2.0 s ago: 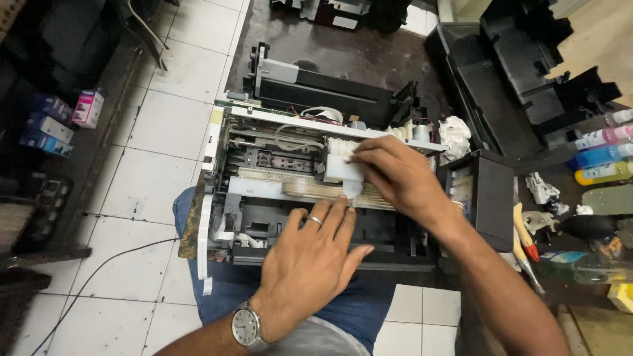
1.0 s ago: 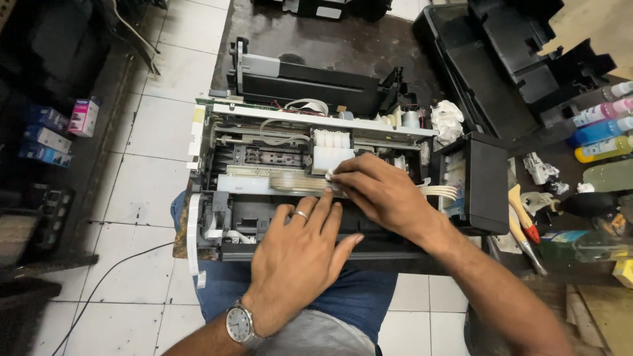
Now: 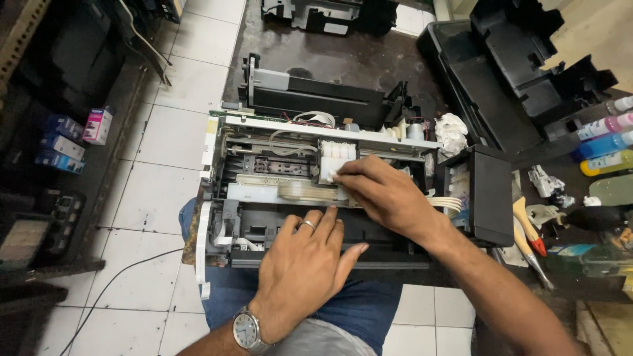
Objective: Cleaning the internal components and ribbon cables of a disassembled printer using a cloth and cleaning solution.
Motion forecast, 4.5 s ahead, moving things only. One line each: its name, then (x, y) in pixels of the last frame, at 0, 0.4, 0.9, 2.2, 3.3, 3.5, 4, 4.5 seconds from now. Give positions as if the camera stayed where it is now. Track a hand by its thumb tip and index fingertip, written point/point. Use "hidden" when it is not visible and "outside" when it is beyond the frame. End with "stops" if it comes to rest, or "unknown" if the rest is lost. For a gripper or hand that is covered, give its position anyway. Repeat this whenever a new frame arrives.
small white cleaning cloth: (335, 177) (358, 162) (325, 182) (314, 191) (307, 185) (313, 190) (373, 185) (371, 192)
white print head carriage: (336, 158) (336, 158) (336, 158) (336, 158) (323, 154) (336, 158) (369, 165) (398, 172)
bundle of translucent ink tubes: (315, 192) (315, 192) (315, 192) (298, 198) (306, 197) (307, 199) (355, 200) (356, 198)
left hand: (367, 246)/(338, 221) (367, 246)/(338, 220) (365, 247)/(336, 222) (294, 213)/(287, 194) (277, 213)/(280, 174) (269, 214)/(273, 177) (330, 217)/(327, 189) (357, 215)/(348, 199)
right hand: (347, 191)/(335, 176) (366, 174)/(364, 165) (342, 196)/(327, 184) (318, 202)/(319, 194) (317, 181)/(314, 176) (320, 183)/(318, 184) (384, 183)/(384, 177) (374, 202)/(374, 190)

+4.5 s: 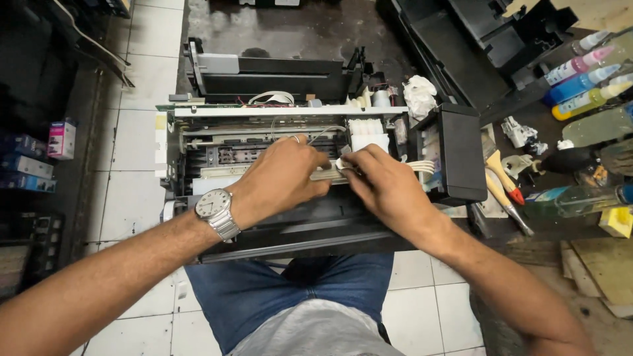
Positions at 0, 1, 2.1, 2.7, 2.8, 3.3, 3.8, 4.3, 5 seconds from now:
small white cleaning cloth: (341, 164) (362, 163) (298, 181) (339, 181) (330, 180) (327, 189) (324, 198) (321, 206) (339, 133)
bundle of translucent ink tubes: (327, 173) (333, 175) (292, 179) (313, 174) (315, 173) (341, 173) (350, 168) (328, 174) (324, 173)
white flat ribbon cable: (322, 133) (322, 133) (322, 133) hidden hidden hidden hidden hidden (309, 137)
left hand: (330, 190)/(320, 175) (315, 194)/(317, 171) (290, 192)/(311, 139) (285, 174)/(325, 136) (303, 165)/(336, 131) (357, 169)/(367, 135) (367, 161)/(372, 125) (321, 152)/(332, 142) (293, 147)/(295, 135)
right hand: (346, 174)/(344, 162) (366, 171)/(366, 164) (302, 181)/(305, 175) (341, 189)/(343, 182) (335, 191)/(336, 184) (312, 193)/(317, 190) (319, 198)/(323, 206) (326, 207)/(322, 197) (342, 124)/(335, 116)

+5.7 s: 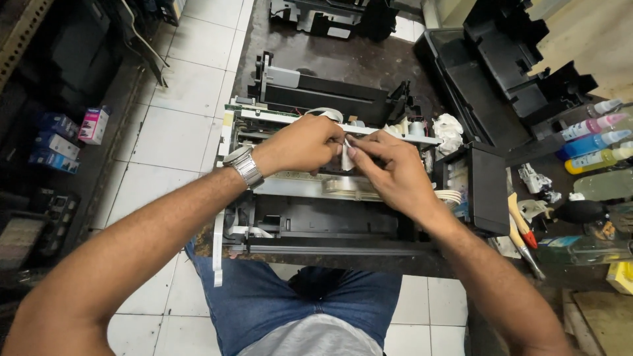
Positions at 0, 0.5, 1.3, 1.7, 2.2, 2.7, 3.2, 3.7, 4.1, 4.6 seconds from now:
small white cleaning cloth: (347, 155) (344, 153) (380, 151) (347, 151) (377, 150) (363, 153) (354, 151) (367, 147) (356, 146) (364, 147)
white flat ribbon cable: (343, 144) (342, 148) (352, 151) (340, 151) (352, 152) (346, 154) (341, 153) (341, 159) hidden hidden
left hand: (342, 151)/(339, 159) (338, 150)/(338, 152) (331, 149)/(334, 153) (329, 151)/(328, 157) (328, 151)/(330, 157) (329, 153)/(330, 159) (328, 151)/(327, 158) (333, 129)/(340, 125) (370, 165)/(360, 128) (360, 155)/(365, 135)
right hand: (352, 154)/(347, 144) (340, 164)/(350, 149) (373, 163)/(384, 148) (338, 164)/(346, 152) (368, 161)/(376, 151) (358, 165)/(368, 153) (355, 165)/(359, 150) (368, 144)/(366, 135) (360, 155)/(361, 137) (375, 155)/(374, 141)

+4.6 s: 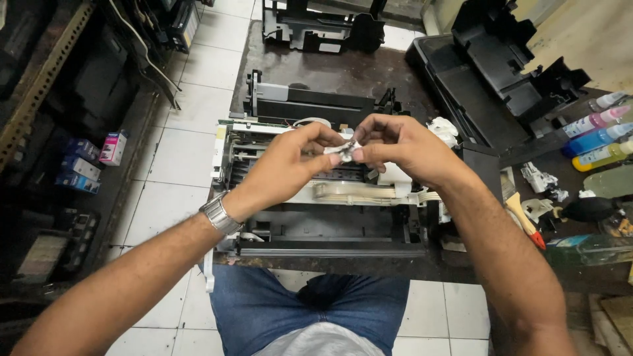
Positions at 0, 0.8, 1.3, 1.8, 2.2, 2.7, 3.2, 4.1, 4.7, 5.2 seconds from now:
small white cleaning cloth: (342, 151) (321, 173) (347, 164) (352, 165) (353, 169) hidden hidden (320, 157) (314, 150) (325, 128)
white flat ribbon cable: hidden (344, 162) (353, 157) (357, 157) (355, 162) (350, 167) (343, 168) (333, 162) stops
left hand: (337, 159)/(343, 139) (315, 159)/(325, 159) (347, 164)/(348, 157) (353, 157)/(349, 154) (358, 171)/(345, 166) (339, 168)/(337, 163) (324, 166)/(321, 162) (325, 159)/(318, 152) (320, 151)/(319, 147) (317, 139)/(323, 143)
right hand: (353, 158)/(353, 145) (361, 162)/(358, 144) (357, 164)/(360, 158) (359, 165)/(365, 162) (360, 167)/(364, 164) (357, 172)/(362, 170) (358, 174)/(365, 171) (340, 167)/(351, 166) stops

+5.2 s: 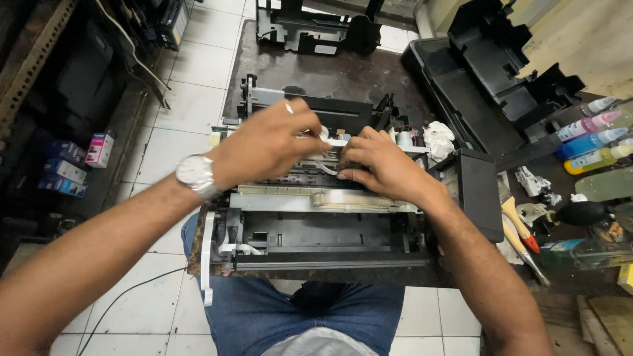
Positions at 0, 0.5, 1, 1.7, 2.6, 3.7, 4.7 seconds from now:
small white cleaning cloth: (323, 136) (316, 148) hidden hidden (257, 173) (551, 236) hidden
left hand: (315, 148)/(321, 152) (310, 158)/(314, 158) (322, 161)/(318, 160) (319, 157)/(315, 154) (245, 177)/(240, 156) (343, 328)/(346, 327) (337, 184)/(319, 189)
right hand: (340, 178)/(347, 173) (341, 180)/(347, 177) (339, 183)/(346, 178) (343, 181)/(352, 178) (343, 182)/(338, 161) (553, 248)/(568, 229) (563, 213)/(575, 201)

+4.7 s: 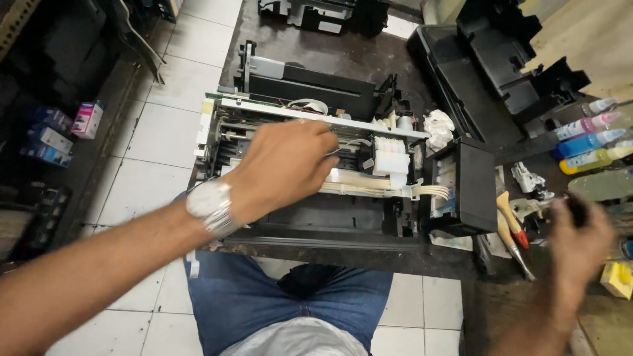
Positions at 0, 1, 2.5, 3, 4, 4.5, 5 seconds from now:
small white cleaning cloth: hidden hidden hidden hidden hidden (359, 142) (339, 146)
white flat ribbon cable: (346, 145) (333, 147) (344, 139) (344, 138) (346, 140) (347, 140) (335, 142)
left hand: (334, 158)/(314, 162) (332, 156)/(323, 152) (335, 136)/(328, 149) (334, 138)/(327, 150) (333, 142)/(326, 151) (335, 144)/(325, 154) (331, 145)/(322, 154)
right hand: (557, 203)/(570, 192) (346, 147)/(347, 140) (359, 141)/(369, 138) (361, 139)/(372, 137) (355, 146)/(368, 139) (361, 142)/(365, 133) (340, 143)/(344, 135)

